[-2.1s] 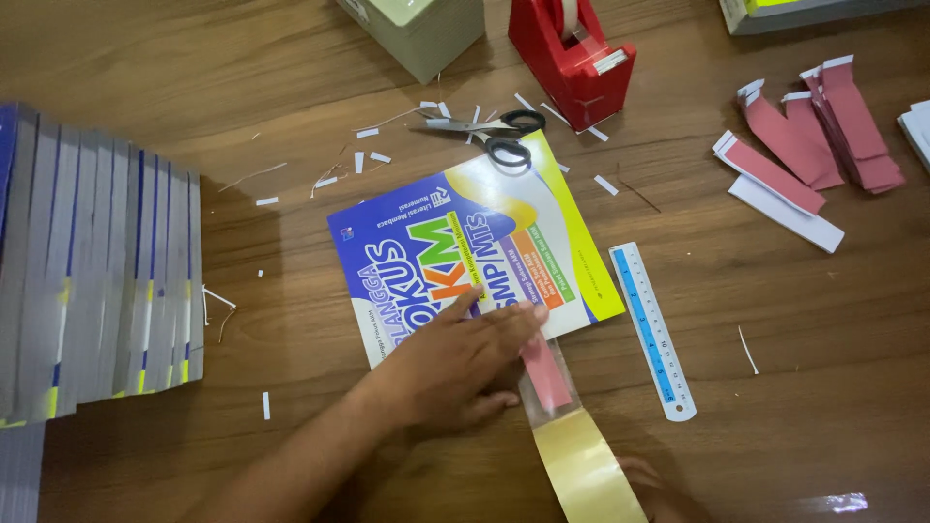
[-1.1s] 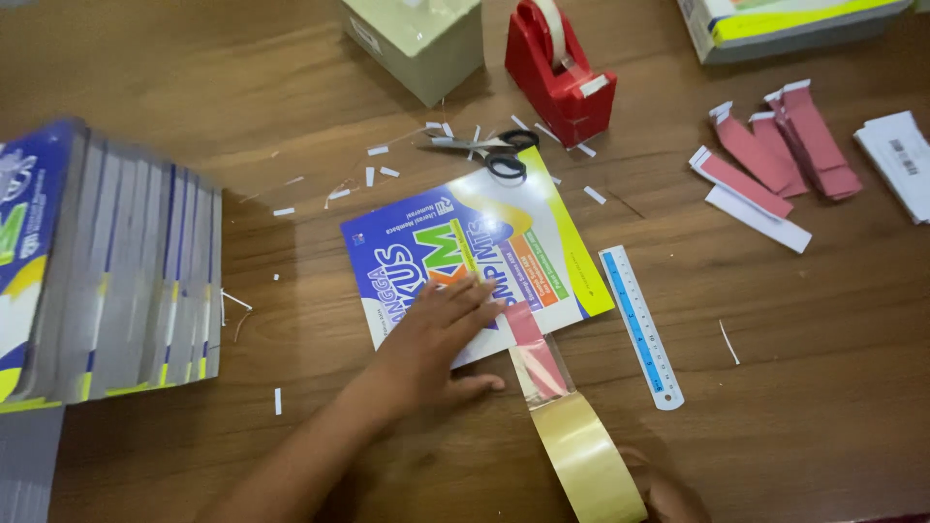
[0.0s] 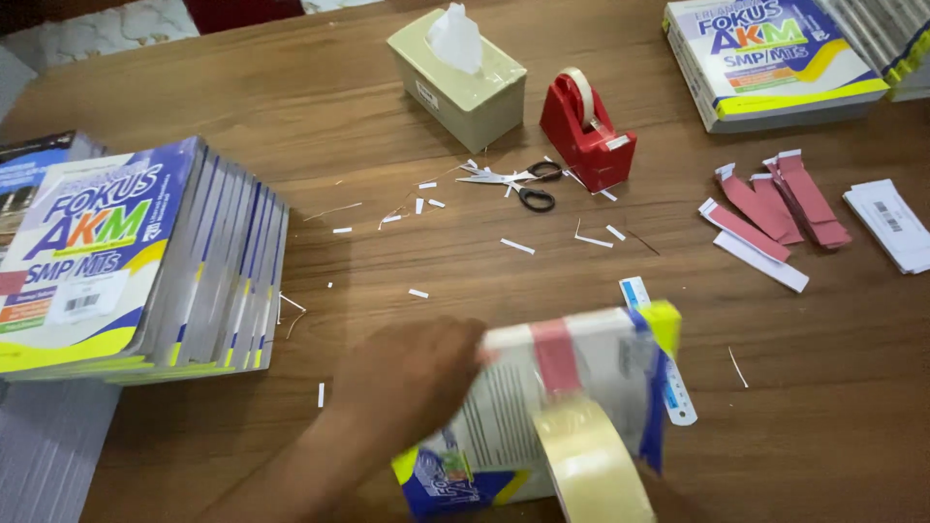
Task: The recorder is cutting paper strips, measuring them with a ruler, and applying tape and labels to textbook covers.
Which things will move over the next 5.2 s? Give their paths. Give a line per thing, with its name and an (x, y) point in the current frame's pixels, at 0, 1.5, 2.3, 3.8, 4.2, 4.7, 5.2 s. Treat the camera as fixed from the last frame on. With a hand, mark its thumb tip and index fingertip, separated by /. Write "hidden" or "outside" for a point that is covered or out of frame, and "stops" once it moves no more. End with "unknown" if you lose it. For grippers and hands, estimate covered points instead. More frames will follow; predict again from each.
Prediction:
Fokus AKM textbook: (523, 407) (507, 383) (504, 393) (527, 360) stops
roll of clear packing tape: (593, 465) (543, 373) (540, 394) (486, 329) stops
blue and white ruler: (661, 356) (661, 356) (661, 356) (661, 356) (661, 356) (685, 320) (682, 306)
left hand: (479, 349)/(460, 342) (499, 357)/(523, 277) (529, 296)/(510, 306) (456, 512)/(454, 471) (500, 489)/(483, 421) (470, 447)/(462, 401) (471, 229)/(471, 226)
right hand: (625, 441)/(604, 427) (547, 434)/(548, 399) (525, 461)/(554, 397) (502, 309)/(501, 276) (560, 407)/(574, 349) (678, 360)/(678, 334) (529, 218)/(531, 204)

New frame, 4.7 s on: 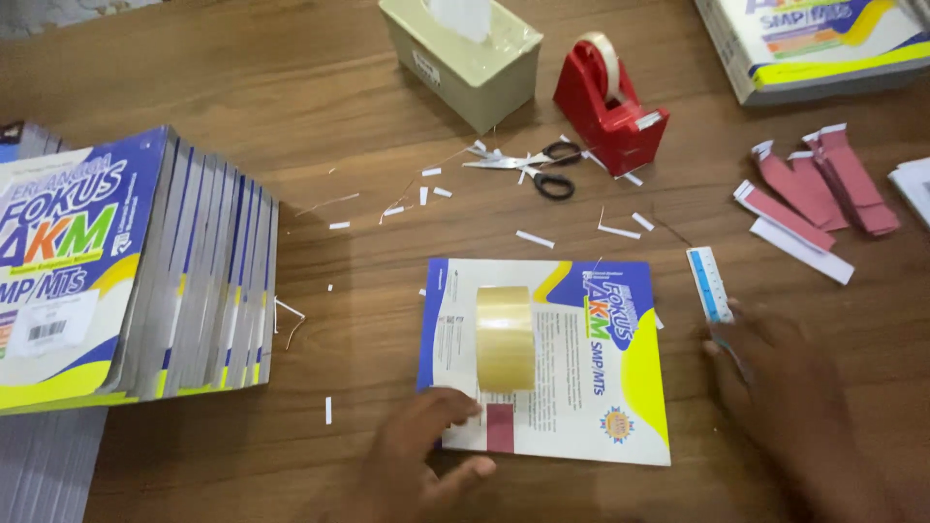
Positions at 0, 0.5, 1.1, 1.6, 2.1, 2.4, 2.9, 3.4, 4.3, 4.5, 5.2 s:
black-handled scissors: (526, 164) (523, 164) (515, 204) (522, 189) (500, 209) (491, 221) (457, 211) (489, 216) (597, 419) (584, 411) (557, 407)
left hand: (491, 461)/(479, 408) (483, 216)/(481, 211) (476, 205)/(448, 146) (415, 169)/(392, 141) (460, 183)/(452, 167) (465, 193)/(462, 183) (450, 186)/(483, 191) (466, 226)/(493, 177) (508, 383)/(483, 286) (505, 371)/(486, 282) (499, 360)/(482, 279)
right hand: (710, 356)/(710, 328) (545, 201)/(547, 185) (574, 189)/(564, 196) (591, 174)/(579, 188) (567, 191)/(554, 211) (549, 208)/(539, 225) (518, 233)/(521, 220) (520, 285)/(521, 234) (630, 483)/(649, 431) (621, 473)/(632, 411) (598, 466)/(624, 409)

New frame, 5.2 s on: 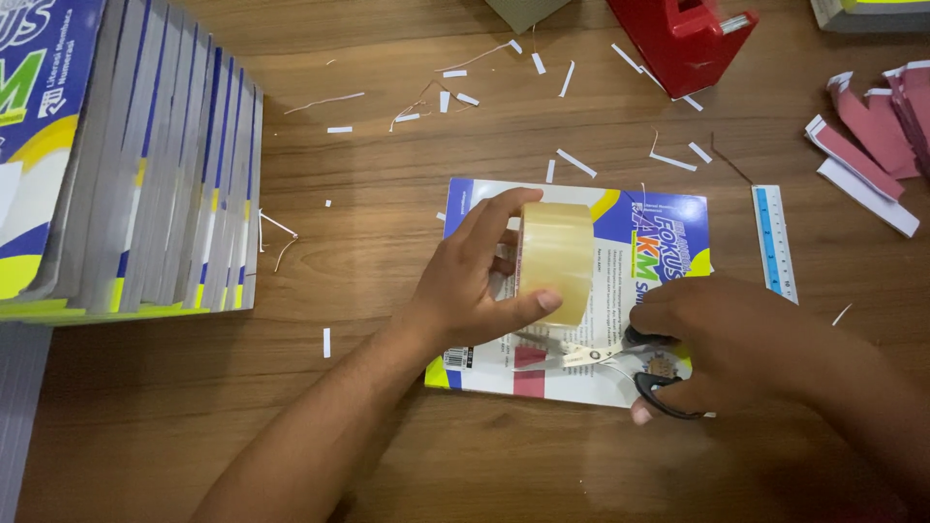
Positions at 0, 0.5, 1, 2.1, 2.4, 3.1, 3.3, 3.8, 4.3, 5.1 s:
roll of clear packing tape: (555, 266) (558, 264) (556, 264) (580, 147) (591, 83) (577, 85) stops
black-handled scissors: (597, 354) (595, 352) (595, 351) (737, 212) (705, 150) (709, 137) stops
left hand: (554, 295)/(538, 196) (555, 297)/(540, 196) (555, 297)/(541, 196) (613, 182)/(575, 62) (623, 122)/(609, 17) (539, 408)/(538, 251) (533, 359)/(536, 250) (512, 279)/(526, 254) (622, 408)/(611, 339) (465, 279)/(466, 271)
right hand: (641, 419)/(673, 360) (654, 397)/(672, 353) (663, 385)/(677, 355) (730, 276)/(767, 187) (727, 193)/(745, 167) (531, 374)/(569, 340) (557, 318)/(578, 323) (549, 312)/(576, 324) (876, 173)/(847, 194) (727, 275)/(682, 260)

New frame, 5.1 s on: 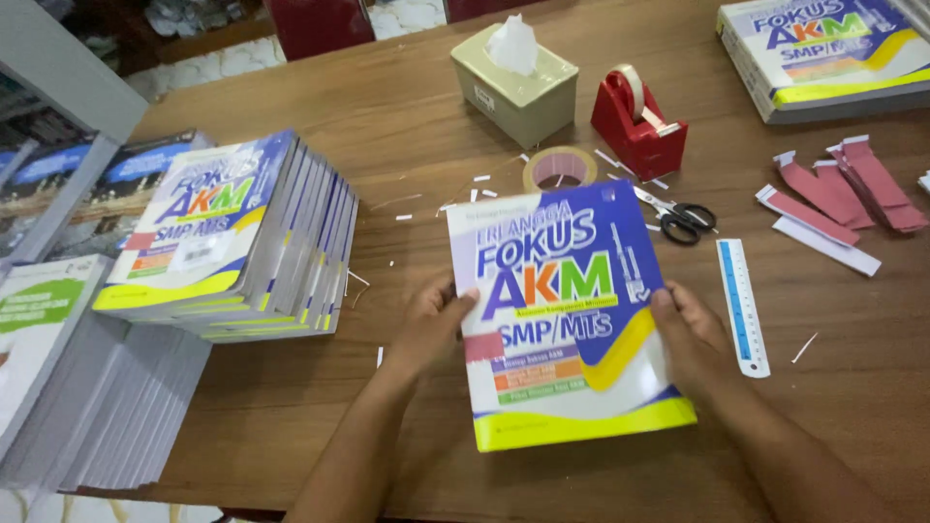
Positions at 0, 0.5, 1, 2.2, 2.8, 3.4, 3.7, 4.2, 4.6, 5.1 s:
Fokus AKM textbook: (564, 312) (572, 354) (562, 353) (583, 351) stops
white barcode label: outside outside outside outside outside outside (771, 189) (552, 198) (497, 181) (483, 174)
left hand: (471, 297)/(475, 296) (497, 370)/(494, 317) (522, 346)/(516, 294) outside outside outside/(906, 151) (755, 163)/(733, 163) (577, 230)/(566, 192) (545, 181)/(548, 180) (526, 175)/(529, 184)
right hand: (667, 298)/(641, 294) (620, 361)/(640, 308) (617, 348)/(632, 310) outside outside outside (863, 253)/(869, 220) (611, 195)/(615, 175) (701, 247)/(714, 242) (702, 242)/(718, 249)

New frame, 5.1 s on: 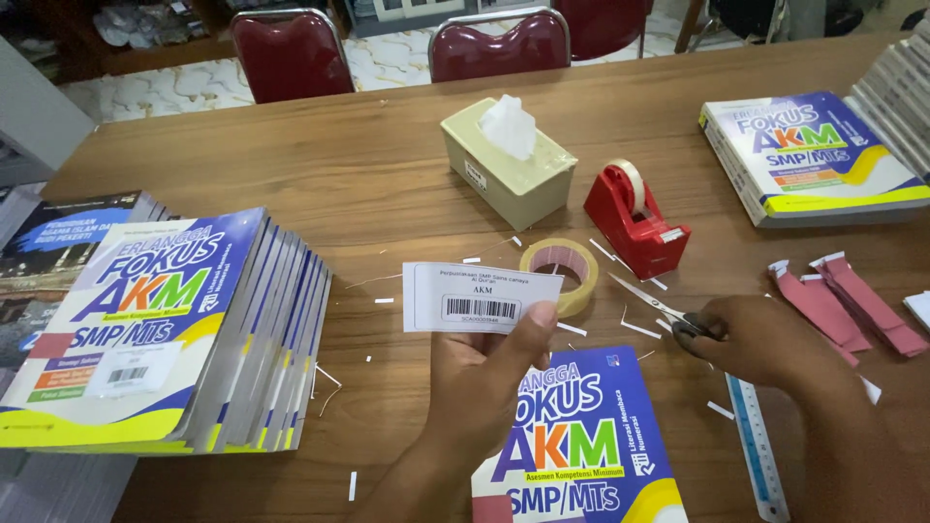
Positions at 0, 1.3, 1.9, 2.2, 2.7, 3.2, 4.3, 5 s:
black-handled scissors: (674, 317) (623, 355) (737, 356) (713, 343) (794, 327) (625, 347) (605, 359) (606, 359)
white barcode label: (481, 298) (499, 312) (585, 345) (581, 370) (606, 356) (507, 338) (533, 346) (535, 348)
left hand: (538, 316)/(537, 318) (558, 352)/(561, 347) (592, 370)/(596, 336) (587, 372)/(556, 279) (564, 474)/(586, 299) (551, 342)/(575, 346) (578, 351)/(581, 363) (579, 355)/(581, 365)
right hand: (695, 343)/(709, 349) (618, 408)/(615, 385) (623, 383)/(656, 360) (621, 384)/(636, 362) (681, 352)/(685, 337) (606, 424)/(577, 344) (585, 437)/(549, 381) (589, 432)/(550, 378)

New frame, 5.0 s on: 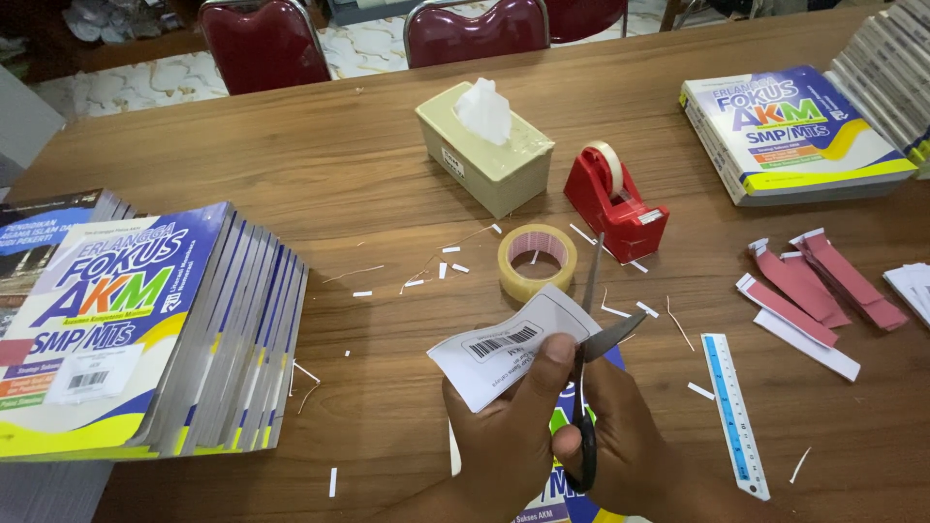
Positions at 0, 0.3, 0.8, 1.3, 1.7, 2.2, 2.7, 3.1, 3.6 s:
black-handled scissors: (583, 354) (582, 354) (581, 359) (573, 369) (570, 371) (564, 375) (561, 377) (558, 378) (553, 378)
white barcode label: (510, 346) (505, 342) (501, 338) (485, 328) (481, 331) (476, 331) (471, 332) stops
left hand: (555, 351)/(558, 361) (552, 352)/(554, 354) (551, 354)/(551, 354) (537, 356)/(539, 352) (533, 358)/(537, 362) (529, 356)/(532, 355) (528, 356)/(534, 351) (532, 350)/(537, 359) (526, 348)/(531, 340)
right hand: (565, 432)/(529, 375) (565, 432)/(537, 393) (568, 444)/(554, 410) (570, 448)/(549, 411) (564, 449)/(548, 419) (563, 442)/(549, 425) (546, 448)/(549, 430) (549, 448)/(538, 427) (540, 447)/(539, 429)

